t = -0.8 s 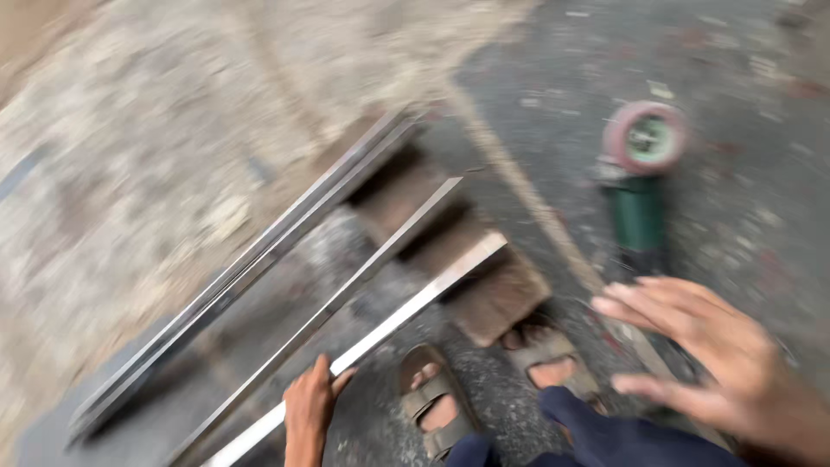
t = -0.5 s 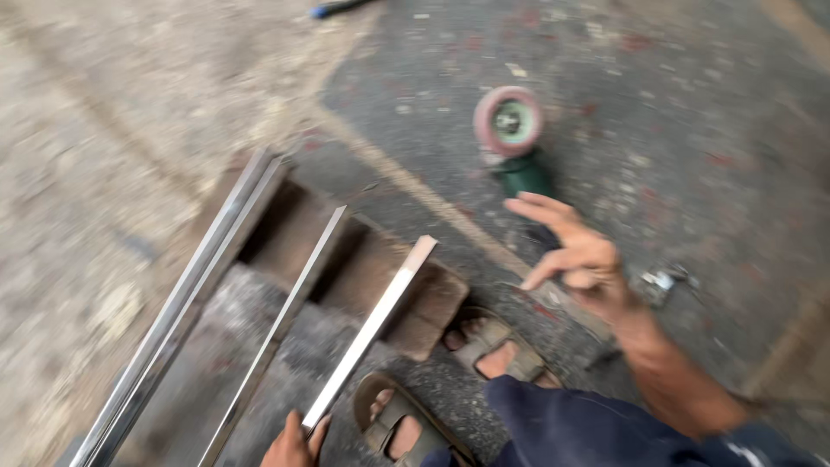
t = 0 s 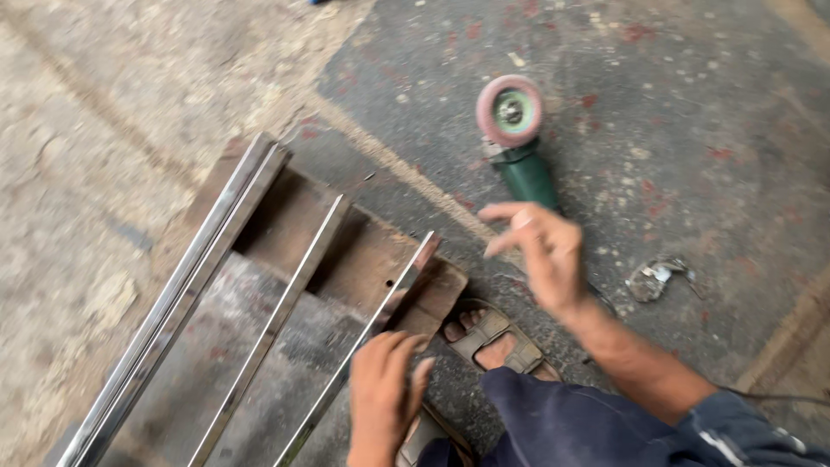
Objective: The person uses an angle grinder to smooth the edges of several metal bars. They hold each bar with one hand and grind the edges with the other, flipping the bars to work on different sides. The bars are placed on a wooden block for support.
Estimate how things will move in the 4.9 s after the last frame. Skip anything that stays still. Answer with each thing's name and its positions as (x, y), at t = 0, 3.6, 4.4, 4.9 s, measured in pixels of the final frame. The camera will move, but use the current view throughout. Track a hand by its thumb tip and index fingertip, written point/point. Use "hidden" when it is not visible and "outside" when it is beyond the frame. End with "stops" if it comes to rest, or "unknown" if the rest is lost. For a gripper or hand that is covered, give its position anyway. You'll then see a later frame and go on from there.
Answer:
green angle grinder: (524, 169) (524, 169) (641, 236) (655, 251)
square steel bar: (259, 350) (246, 386) (223, 396) (223, 396)
left hand: (430, 363)/(414, 340) (274, 362)/(238, 394) (610, 379)/(583, 291) (591, 355)/(539, 279)
right hand: (524, 217)/(494, 236) (482, 172)/(511, 116) (615, 189)/(596, 214) (645, 243)/(616, 188)

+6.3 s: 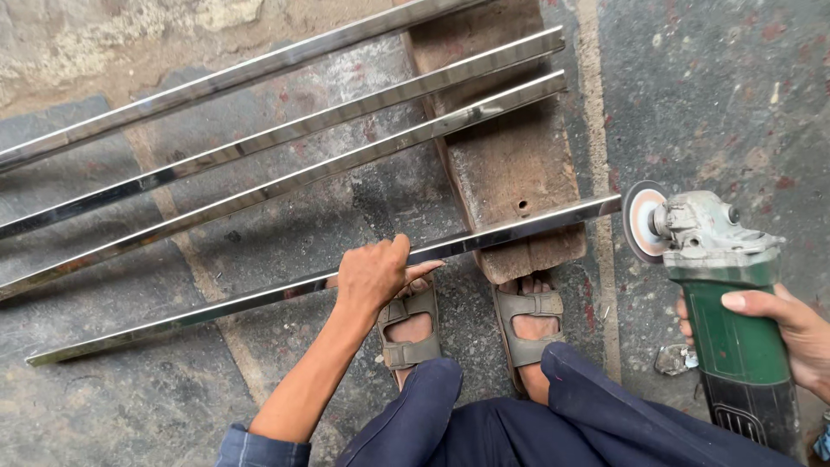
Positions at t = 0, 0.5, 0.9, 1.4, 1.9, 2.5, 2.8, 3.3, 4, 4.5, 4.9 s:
green angle grinder: (729, 311) (707, 321) (711, 323) (705, 312) (702, 330) (705, 320) (695, 312) (686, 303) (708, 327) (700, 318) (689, 314)
left hand: (438, 266)/(392, 265) (432, 265)/(388, 266) (430, 261)/(386, 265) (431, 262)/(388, 265) (431, 252)/(392, 258) (434, 249)/(395, 258) (430, 250)/(394, 257) (430, 256)/(392, 260) (439, 253)/(396, 255) stops
right hand: (721, 299)/(691, 280) (714, 297)/(669, 290) (715, 295)/(664, 290) (712, 297)/(667, 290) (692, 320)/(665, 296) (702, 321)/(664, 296) (689, 317)/(658, 284) (680, 306)/(653, 271) (701, 326)/(672, 297) (701, 321)/(659, 296) (695, 317)/(650, 294)

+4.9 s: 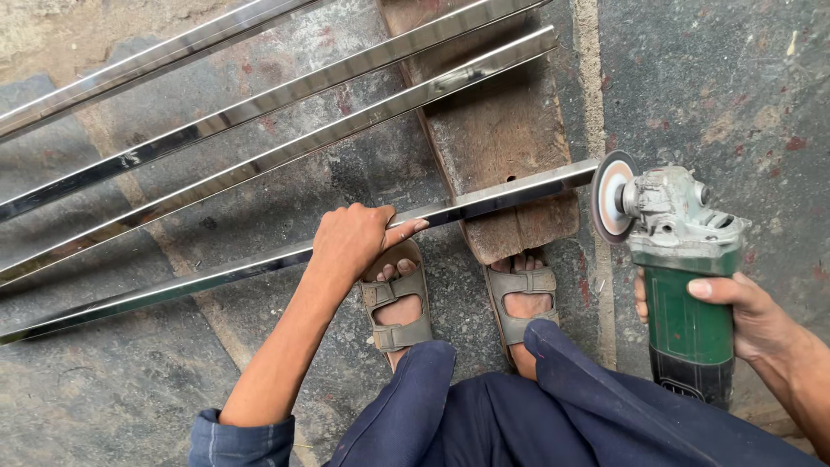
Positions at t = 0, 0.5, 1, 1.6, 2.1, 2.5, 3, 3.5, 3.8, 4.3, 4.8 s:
green angle grinder: (686, 283) (689, 296) (681, 279) (679, 279) (685, 281) (709, 277) (718, 275) (718, 281) (711, 298) (707, 298) (692, 285)
square steel bar: (309, 254) (310, 245) (306, 244) (307, 241) (307, 239) (302, 230) (176, 275) outside (360, 227) (322, 255) (324, 255)
left hand: (422, 225)/(381, 231) (424, 229)/(375, 230) (420, 220)/(377, 225) (417, 216)/(377, 227) (403, 196)/(375, 216) (230, 236)/(201, 227) outside/(55, 309) outside (367, 244)/(319, 249) (322, 262)/(287, 265) (468, 212)/(421, 221)
right hand: (692, 288)/(646, 264) (690, 298)/(654, 273) (687, 286)/(647, 260) (691, 281)/(639, 260) (703, 263)/(645, 250) (731, 261)/(669, 254) (728, 256)/(669, 241) (713, 248)/(662, 236) (713, 269)/(658, 259) (705, 292)/(675, 267) (694, 283)/(656, 265)

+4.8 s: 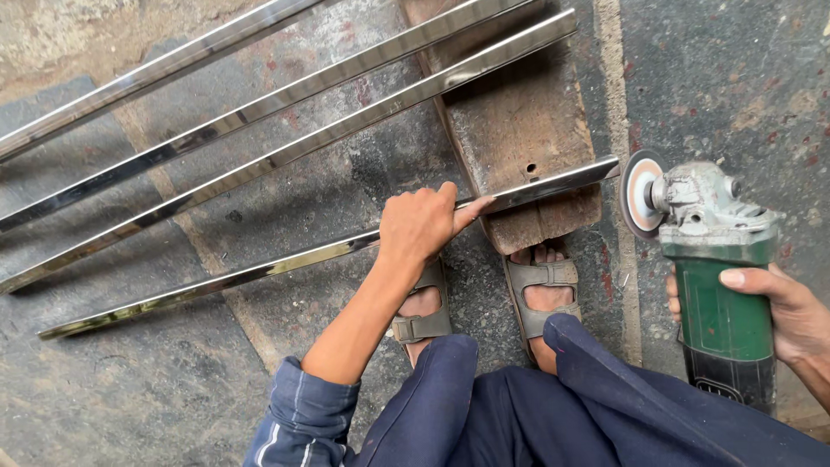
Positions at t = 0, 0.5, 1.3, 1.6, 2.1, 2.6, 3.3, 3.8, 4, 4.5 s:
green angle grinder: (721, 279) (717, 277) (709, 271) (708, 267) (699, 271) (713, 267) (706, 269) (708, 273) (701, 273) (699, 267)
left hand: (487, 204)/(440, 214) (487, 214)/(437, 226) (488, 212)/(436, 226) (487, 211)/(435, 227) (488, 210)/(435, 225) (492, 210)/(438, 224) (490, 211)/(437, 223) (451, 215)/(455, 199) stops
right hand: (723, 277)/(683, 259) (722, 276)/(678, 264) (715, 267)/(672, 255) (713, 261)/(670, 247) (702, 265)/(668, 249) (718, 270)/(683, 246) (705, 266)/(675, 245) (707, 278)/(676, 253) (700, 271)/(672, 246) (696, 268)/(665, 242)

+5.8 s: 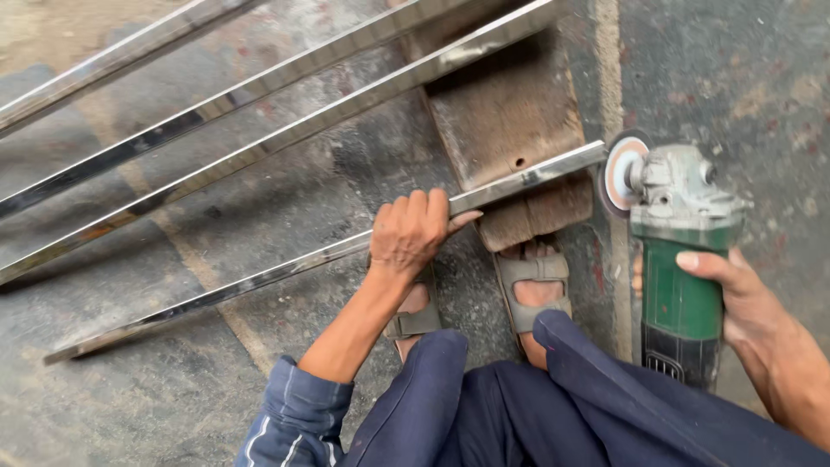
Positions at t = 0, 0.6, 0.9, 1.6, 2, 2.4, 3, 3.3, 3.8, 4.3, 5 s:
green angle grinder: (681, 259) (677, 262) (669, 270) (665, 274) (673, 265) (672, 264) (673, 254) (675, 244) (677, 251) (717, 254) (711, 258)
square steel bar: (340, 250) (362, 240) (385, 242) (375, 246) (378, 250) (377, 249) (378, 250) (378, 249) (306, 265) (12, 393) (44, 378)
square steel bar: (276, 141) (276, 141) (276, 141) (276, 141) (276, 141) (276, 141) (276, 141) (276, 141) (276, 141) (276, 141) (304, 186)
left hand: (477, 209)/(427, 220) (470, 212)/(422, 222) (463, 217)/(424, 212) (472, 215)/(422, 224) (475, 216)/(427, 226) (474, 216)/(427, 226) (472, 217)/(427, 226) (470, 218)/(432, 209) (411, 228)/(375, 214) (166, 314)/(137, 311) (433, 163)/(382, 156)
right hand: (682, 258)/(655, 230) (675, 264)/(644, 239) (662, 267)/(639, 229) (662, 276)/(638, 240) (670, 272)/(646, 239) (671, 270)/(648, 239) (670, 254)/(642, 223) (675, 245)/(644, 213) (681, 266)/(649, 227) (724, 242)/(680, 234) (716, 259)/(679, 232)

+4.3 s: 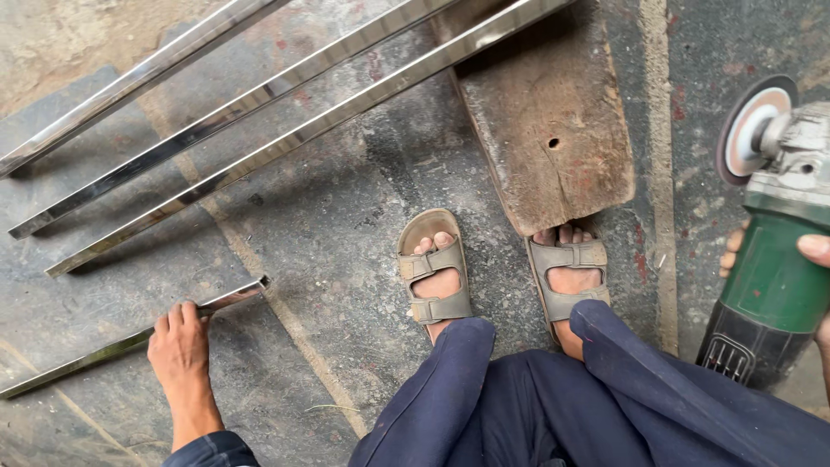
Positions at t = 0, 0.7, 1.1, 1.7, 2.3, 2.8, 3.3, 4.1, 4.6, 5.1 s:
green angle grinder: (782, 240) (773, 244) (731, 247) (726, 240) (720, 235) (715, 222) (735, 239) (718, 235) (716, 231) (721, 248)
square steel bar: (91, 358) (115, 344) (115, 344) (115, 344) (115, 344) (115, 344) (115, 344) hidden hidden hidden
square steel bar: (305, 132) (339, 173) (362, 206) (361, 204) (362, 206) (363, 207) (362, 206) (368, 217) stops
left hand: (216, 295)/(192, 291) (465, 147)/(413, 142) (472, 186)/(425, 184) (473, 186)/(427, 186) (469, 187)/(421, 187) (464, 189)/(417, 188) (475, 187)/(429, 169) (481, 195)/(429, 203) (476, 194)/(426, 203) (482, 193)/(433, 191)
right hand: (790, 227)/(738, 219) (779, 244)/(736, 217) (722, 253)/(705, 213) (725, 238)/(694, 206) (722, 222)/(687, 197) (720, 213)/(683, 192) (732, 231)/(707, 194) (717, 226)/(693, 194) (710, 227)/(682, 193) (713, 246)/(692, 202)

